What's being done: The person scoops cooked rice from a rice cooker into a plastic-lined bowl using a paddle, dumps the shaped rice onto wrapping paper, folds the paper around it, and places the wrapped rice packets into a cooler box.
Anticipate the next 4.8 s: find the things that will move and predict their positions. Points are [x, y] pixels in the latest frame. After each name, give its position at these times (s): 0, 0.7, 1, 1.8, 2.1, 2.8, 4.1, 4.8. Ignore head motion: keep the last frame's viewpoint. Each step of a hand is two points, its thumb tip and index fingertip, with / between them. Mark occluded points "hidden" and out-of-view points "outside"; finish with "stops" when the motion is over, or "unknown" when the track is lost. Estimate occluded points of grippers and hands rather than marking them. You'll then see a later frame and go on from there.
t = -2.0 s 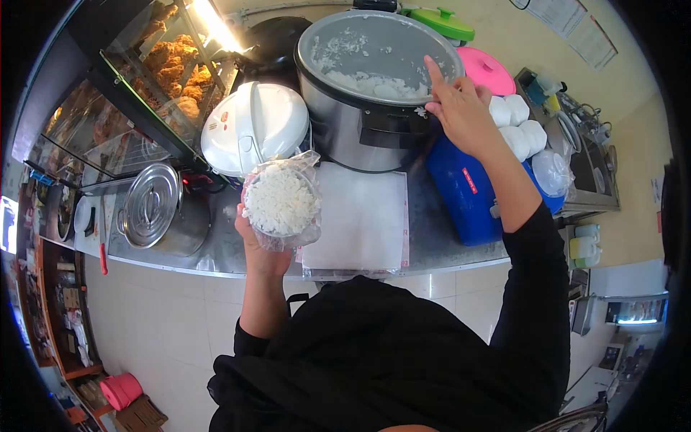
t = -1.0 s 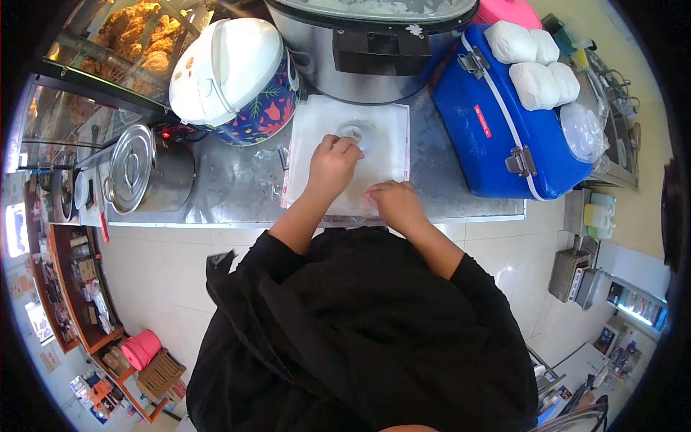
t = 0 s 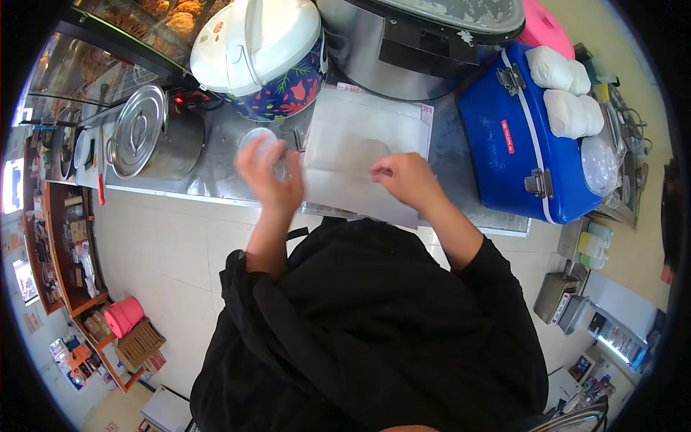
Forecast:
white wrapping paper sheet: [365, 149] [369, 139] [373, 135] [373, 150] [372, 152] [375, 149] [407, 144] [585, 178]
left hand: [295, 153]/[282, 143] [380, 171]/[400, 150] [381, 146]/[374, 106] [343, 145]/[351, 141] [342, 153]/[353, 147] [356, 132]/[361, 128] [394, 107]/[413, 117] [606, 192]/[600, 143]
right hand: [378, 177]/[374, 172] [412, 134]/[413, 132] [406, 133]/[408, 124] [401, 184]/[391, 177] [391, 184]/[385, 173] [396, 166]/[409, 152] [427, 173]/[460, 132] [631, 194]/[643, 188]

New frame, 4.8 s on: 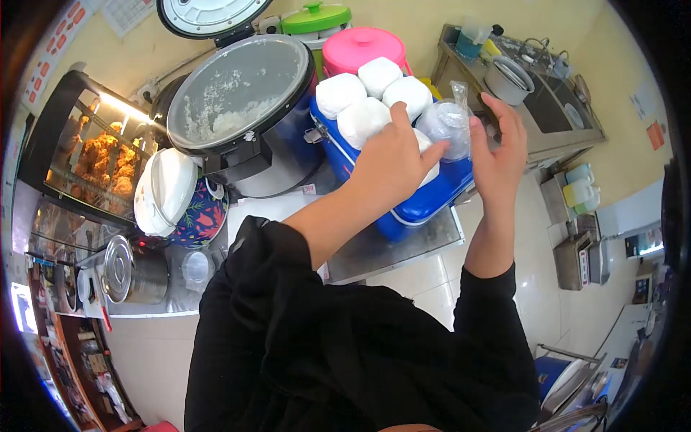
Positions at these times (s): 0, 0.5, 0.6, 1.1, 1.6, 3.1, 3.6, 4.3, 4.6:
small plastic-lined bowl: [198, 267] [198, 267] [198, 267] [198, 267] [198, 267] [160, 267] [129, 225] [179, 92] [173, 101]
white rice paddle: hidden hidden hidden [260, 118] [260, 118] [226, 122] [237, 136] [181, 65] [170, 89]
white wrapping paper sheet: [419, 158] [400, 153] stops
molded portion of white rice: hidden hidden hidden hidden hidden hidden hidden [183, 77] [175, 98]
left hand: [440, 151]/[399, 116] [270, 319]/[287, 288] [250, 367]/[278, 305] [99, 339]/[97, 337] [192, 274]/[177, 265] [144, 270]/[164, 258] [114, 229]/[139, 213] [158, 94]/[185, 77] [152, 99]/[182, 86]
right hand: [476, 122]/[486, 99] [451, 252]/[441, 244] [401, 284]/[388, 279] [246, 205]/[231, 202] [255, 112]/[262, 110] [241, 110]/[238, 120] [248, 132]/[252, 137] [227, 58]/[200, 57] [219, 80]/[191, 81]

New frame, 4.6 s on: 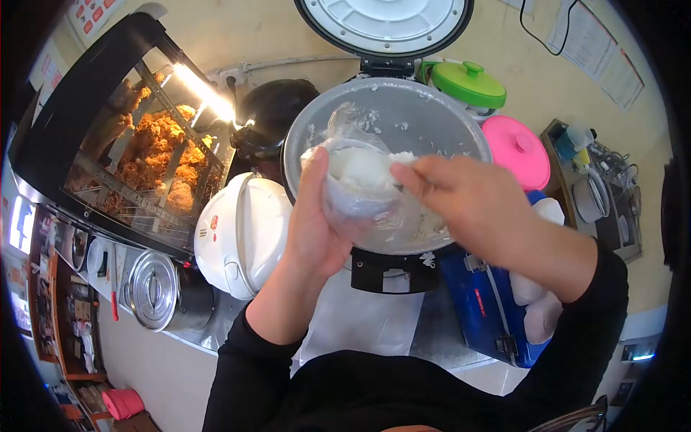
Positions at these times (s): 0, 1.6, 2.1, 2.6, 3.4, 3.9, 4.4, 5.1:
small plastic-lined bowl: [360, 184] [254, 184] [281, 190] [260, 193] [353, 181] [332, 182] [298, 163] [269, 182]
white rice paddle: [376, 170] [362, 212] [393, 219] [404, 209] [367, 160] [369, 125] [392, 144] [401, 210]
molded portion of white rice: [358, 173] [245, 193] [272, 201] [257, 203] [354, 174] [336, 177] [307, 162] [253, 189]
left hand: [308, 149]/[362, 145] [191, 186]/[235, 154] [286, 201]/[242, 169] [191, 213]/[227, 168] [297, 164]/[348, 152] [275, 158]/[329, 142] [257, 152]/[272, 138] [235, 189]/[232, 173]
right hand: [448, 193]/[403, 166] [379, 205]/[367, 214] [400, 211]/[395, 215] [417, 195]/[406, 206] [439, 193]/[398, 157] [439, 159]/[394, 136] [425, 139]/[395, 139] [413, 199]/[403, 210]

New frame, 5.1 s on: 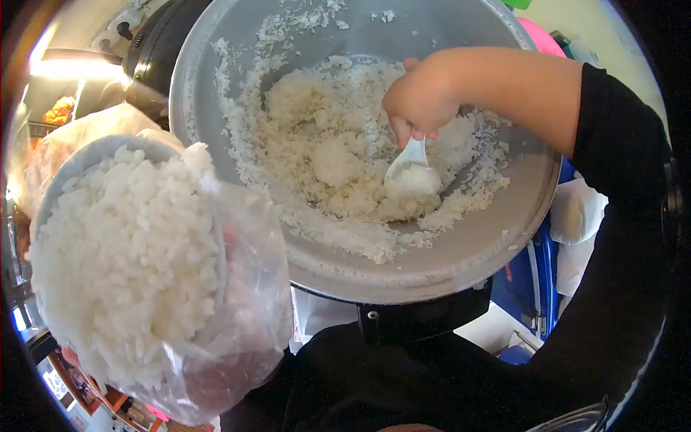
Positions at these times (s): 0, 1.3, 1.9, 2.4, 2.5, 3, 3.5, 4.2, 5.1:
small plastic-lined bowl: [135, 259] [316, 290] [348, 201] [167, 361] outside [314, 347] [372, 301] [284, 307] [276, 339]
white rice paddle: [411, 162] hidden [518, 64] [577, 46] [565, 215] hidden hidden hidden hidden
white wrapping paper sheet: [322, 315] [322, 315] [322, 315] [322, 315] [322, 315] [322, 315] [322, 315] [322, 315] [379, 350]
molded portion of white rice: [127, 259] [299, 128] [322, 115] [183, 189] [226, 302] [310, 323] [340, 309] [370, 293] [370, 293]
left hand: [92, 328]/[88, 237] [45, 292]/[301, 27] [60, 180]/[277, 5] unknown

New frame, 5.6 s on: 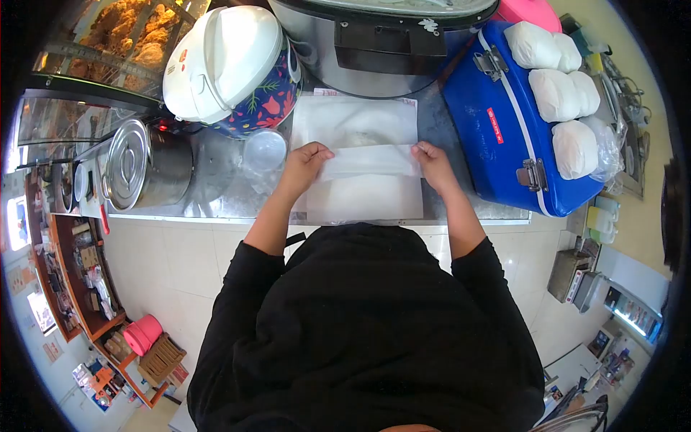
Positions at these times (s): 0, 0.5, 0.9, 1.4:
left hand: [329, 152]/[328, 158] [353, 177]/[352, 170] [365, 169]/[373, 160] [358, 136]/[362, 121]
right hand: [412, 147]/[409, 155] [409, 138]/[408, 134] [395, 130]/[398, 126] [393, 122]/[394, 115]

